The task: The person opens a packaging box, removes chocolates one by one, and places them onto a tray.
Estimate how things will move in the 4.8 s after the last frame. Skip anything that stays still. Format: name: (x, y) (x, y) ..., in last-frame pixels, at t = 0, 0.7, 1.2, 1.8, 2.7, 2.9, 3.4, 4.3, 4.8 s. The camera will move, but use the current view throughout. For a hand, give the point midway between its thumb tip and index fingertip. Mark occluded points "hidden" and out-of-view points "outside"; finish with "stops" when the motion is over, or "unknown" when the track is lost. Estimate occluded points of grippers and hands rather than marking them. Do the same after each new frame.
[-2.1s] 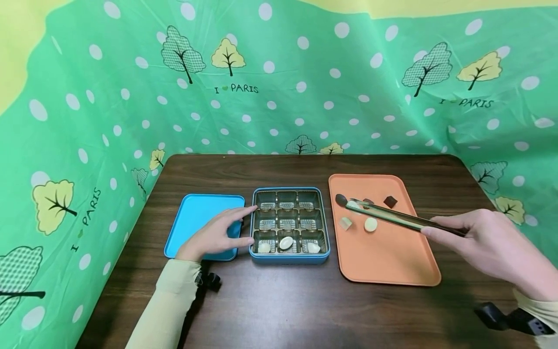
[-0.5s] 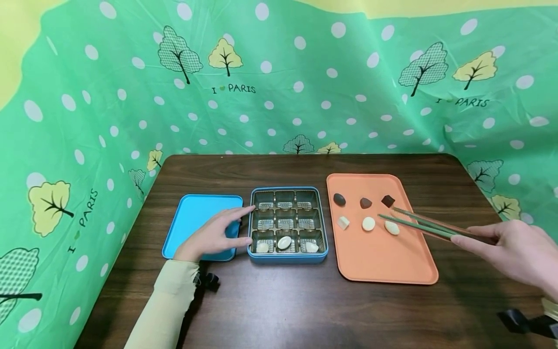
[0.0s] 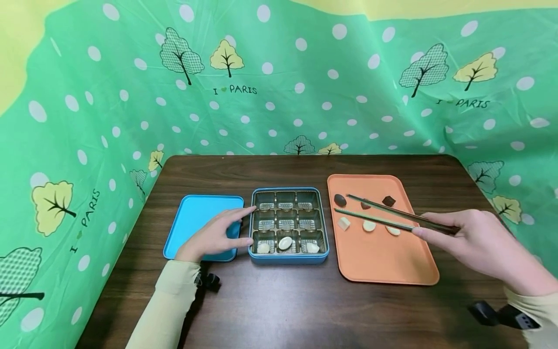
metal tongs: (397, 217) (347, 221) (313, 231) (302, 230) (297, 232) (298, 232) (297, 234) (304, 238) (306, 240)
right hand: (429, 224) (370, 225) (335, 234) (319, 232) (321, 238) stops

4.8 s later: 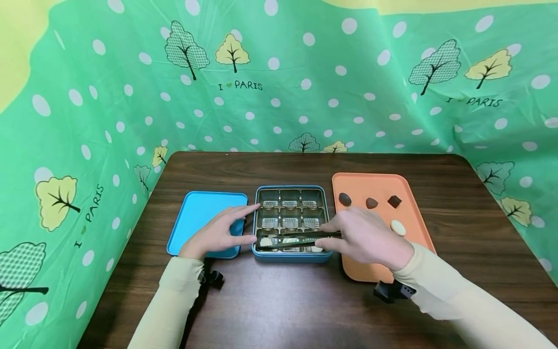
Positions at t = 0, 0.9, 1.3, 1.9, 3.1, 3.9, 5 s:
metal tongs: (310, 239) (322, 235) (338, 232) (363, 230) (406, 249) (407, 241) (350, 235)
round white chocolate: (266, 241) (275, 235) (288, 230) (311, 225) (353, 240) (349, 244) (349, 244)
right hand: (325, 240) (344, 242) (359, 240) (388, 235) (433, 256) (438, 248) (380, 248)

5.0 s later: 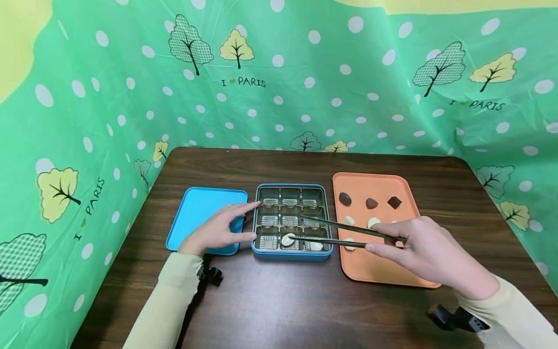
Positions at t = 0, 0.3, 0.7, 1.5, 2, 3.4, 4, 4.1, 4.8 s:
metal tongs: (350, 235) (342, 238) (337, 239) (331, 236) (329, 234) (333, 240) (336, 241) (337, 241) (353, 237)
oval white chocolate: (288, 239) (288, 239) (288, 239) (288, 239) (289, 242) (289, 241) (290, 241) (290, 240) (300, 233)
right hand: (380, 248) (370, 248) (361, 242) (348, 243) (344, 240) (351, 244) (356, 244) (358, 243) (375, 240)

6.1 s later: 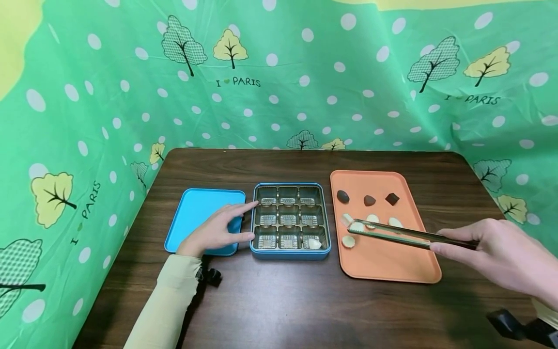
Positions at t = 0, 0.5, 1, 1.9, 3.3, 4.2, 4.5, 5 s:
metal tongs: (413, 238) (427, 250) (427, 250) (416, 240) (362, 232) (352, 229) stops
oval white chocolate: (357, 228) (374, 243) stops
right hand: (445, 242) (461, 251) (462, 251) (451, 244) (386, 234) (369, 239) stops

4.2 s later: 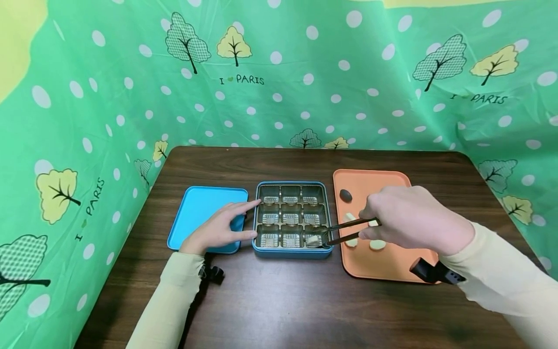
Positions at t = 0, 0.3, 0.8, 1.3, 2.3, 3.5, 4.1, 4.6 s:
metal tongs: (356, 229) (356, 230) (354, 230) (355, 233) (370, 228) (431, 236) (463, 249) (470, 254)
angular white chocolate: (314, 240) (313, 240) (311, 239) (310, 239) (316, 231) (366, 228) (395, 239) (404, 245)
right hand: (373, 239) (372, 242) (371, 240) (381, 244) (391, 233) (464, 236) (502, 249) (512, 256)

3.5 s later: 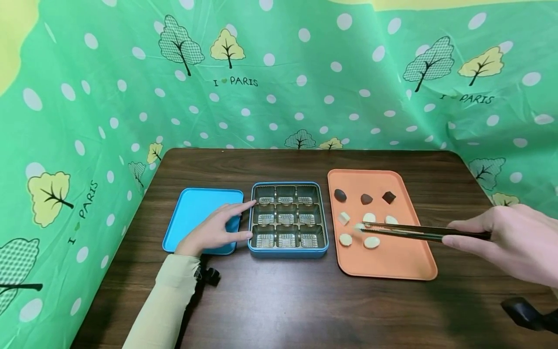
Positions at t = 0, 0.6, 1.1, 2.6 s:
metal tongs: (423, 233) (453, 245) (461, 250) (456, 211)
angular white chocolate: (360, 227) (389, 237) (398, 243) (397, 244)
right hand: (455, 232) (491, 244) (501, 250) (488, 228)

